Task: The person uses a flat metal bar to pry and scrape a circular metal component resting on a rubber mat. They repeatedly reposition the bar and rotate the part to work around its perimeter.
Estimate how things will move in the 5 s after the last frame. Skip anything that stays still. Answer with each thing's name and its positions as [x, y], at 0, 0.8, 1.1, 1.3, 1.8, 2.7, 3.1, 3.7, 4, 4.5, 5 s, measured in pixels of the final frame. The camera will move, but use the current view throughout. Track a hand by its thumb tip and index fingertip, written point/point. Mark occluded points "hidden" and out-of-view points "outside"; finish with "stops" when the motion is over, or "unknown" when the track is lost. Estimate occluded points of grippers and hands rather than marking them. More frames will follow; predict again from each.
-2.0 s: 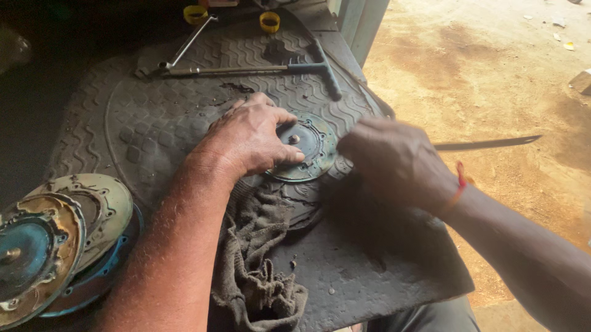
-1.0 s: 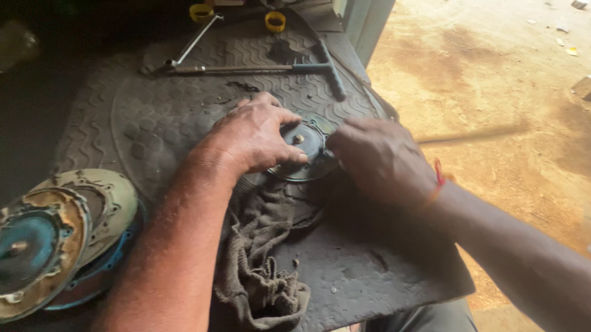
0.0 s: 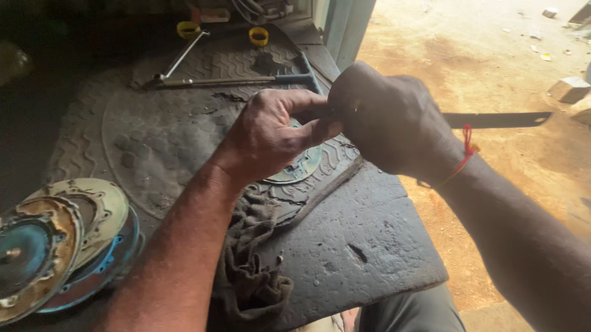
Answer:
small round blue-green metal plate: [295, 164] [295, 164] [287, 151] stops
long flat metal blade: [447, 121] [384, 117] [414, 83] [436, 178] [423, 221] [412, 225] [427, 221] [431, 227] [419, 236] [428, 227] [431, 213]
left hand: [339, 128]/[340, 116] [281, 81]/[277, 63] [301, 181]/[289, 121] [302, 177]/[288, 122] [295, 172]/[288, 125] [297, 173]/[289, 124] [298, 172]/[288, 123] [296, 171]/[288, 121] [297, 170]/[289, 120] [295, 172]/[289, 123] [295, 172]/[285, 125]
right hand: [341, 113]/[342, 99] [382, 141]/[379, 139] [347, 131]/[349, 129] [349, 168]/[350, 157] [326, 164]/[325, 160] [331, 164]/[328, 159] [340, 172]/[335, 166] [336, 171]/[337, 167] [336, 174]/[326, 168] [336, 171]/[325, 161] [334, 169]/[327, 162]

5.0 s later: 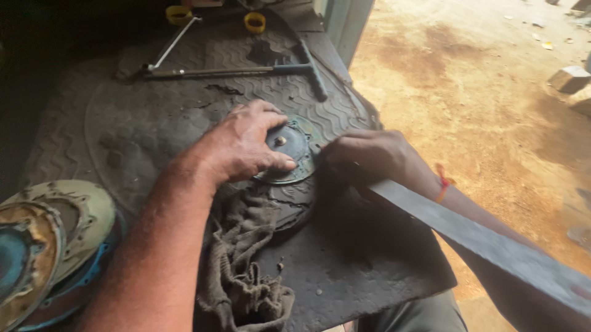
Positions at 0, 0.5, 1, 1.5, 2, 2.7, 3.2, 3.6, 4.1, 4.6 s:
long flat metal blade: [439, 218] [436, 240] [450, 142] [444, 132] [445, 129] [443, 126] [444, 128] [449, 133] [445, 133] [435, 128]
right hand: [335, 168]/[328, 160] [333, 168]/[327, 165] [342, 140]/[334, 130] [335, 137]/[328, 130] [337, 131]/[330, 127] [338, 135]/[330, 132] [337, 135]/[325, 133] [349, 129]/[335, 125] [349, 135]/[338, 138] [341, 145]/[335, 141]

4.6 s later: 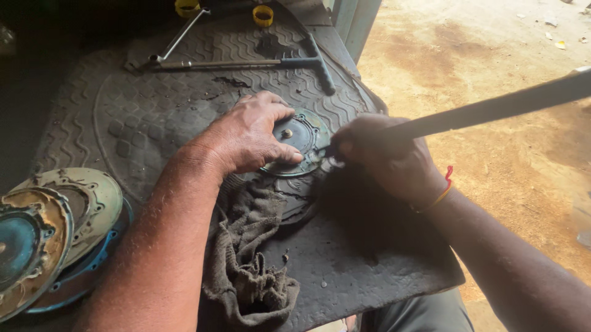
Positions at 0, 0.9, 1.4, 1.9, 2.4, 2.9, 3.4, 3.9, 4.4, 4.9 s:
long flat metal blade: [443, 121] [434, 144] [430, 133] [429, 133] [427, 140] [435, 133] [427, 116] [427, 111] [427, 105] [436, 104]
right hand: [347, 138]/[341, 134] [334, 148]/[328, 147] [336, 146]/[330, 145] [338, 147]/[333, 144] [336, 151]/[332, 149] [343, 144]/[336, 145] [339, 144]/[335, 144] [349, 139]/[341, 136] [347, 135]/[340, 131] [352, 133]/[342, 130]

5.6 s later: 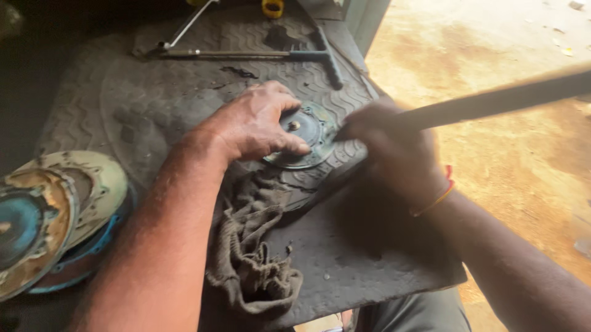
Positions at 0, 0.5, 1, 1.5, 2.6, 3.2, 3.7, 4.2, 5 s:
long flat metal blade: [452, 111] [465, 124] [460, 115] [448, 133] [451, 121] [452, 128] [453, 133] [457, 125] [459, 132]
left hand: [310, 152]/[302, 102] [300, 111]/[287, 109] [304, 136]/[291, 122] [306, 141]/[291, 118] [305, 139]/[291, 117] [305, 140]/[290, 119] stops
right hand: [360, 135]/[348, 139] [379, 114]/[375, 108] [359, 119]/[356, 111] [347, 131]/[340, 130] [359, 135]/[352, 136] [355, 140]/[350, 140] [352, 139]/[349, 139] [353, 132]/[349, 133] [348, 137]/[343, 137]

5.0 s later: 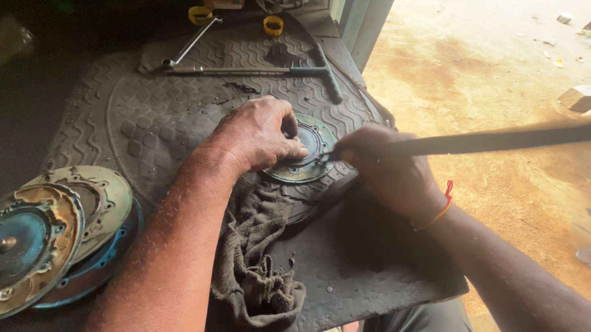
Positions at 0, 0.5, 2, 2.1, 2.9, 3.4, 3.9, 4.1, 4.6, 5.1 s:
long flat metal blade: [451, 144] [439, 147] [454, 133] [450, 138] [448, 147] [449, 140] [453, 140] [441, 148] [448, 150] [450, 117]
left hand: [302, 156]/[288, 134] [304, 153]/[288, 132] [313, 188]/[317, 127] [312, 187]/[316, 128] [311, 186]/[318, 127] [312, 186]/[315, 128] [313, 186]/[314, 129] [310, 185]/[318, 128] [307, 192]/[320, 127] [308, 192]/[316, 128]
right hand: [345, 149]/[339, 149] [344, 147]/[339, 144] [355, 140]/[351, 136] [350, 146]/[343, 144] [349, 148]/[345, 149] [350, 137]/[345, 137] [345, 144]/[339, 143] [339, 156]/[335, 155] [343, 155]/[339, 155] [359, 135]/[355, 132]

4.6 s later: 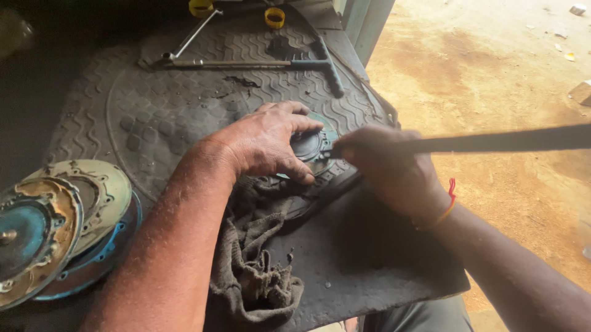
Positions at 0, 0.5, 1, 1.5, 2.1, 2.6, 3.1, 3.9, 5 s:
long flat metal blade: [452, 144] [456, 110] [452, 97] [436, 70] [419, 66] [418, 66] [409, 70] [418, 75] [423, 74]
right hand: [345, 150]/[341, 149] [361, 128]/[357, 126] [362, 121]/[355, 118] [360, 116]/[355, 113] [359, 119]/[353, 117] [355, 119]/[348, 117] [352, 127]/[346, 128] [352, 129]/[345, 132] [352, 132]/[346, 133]

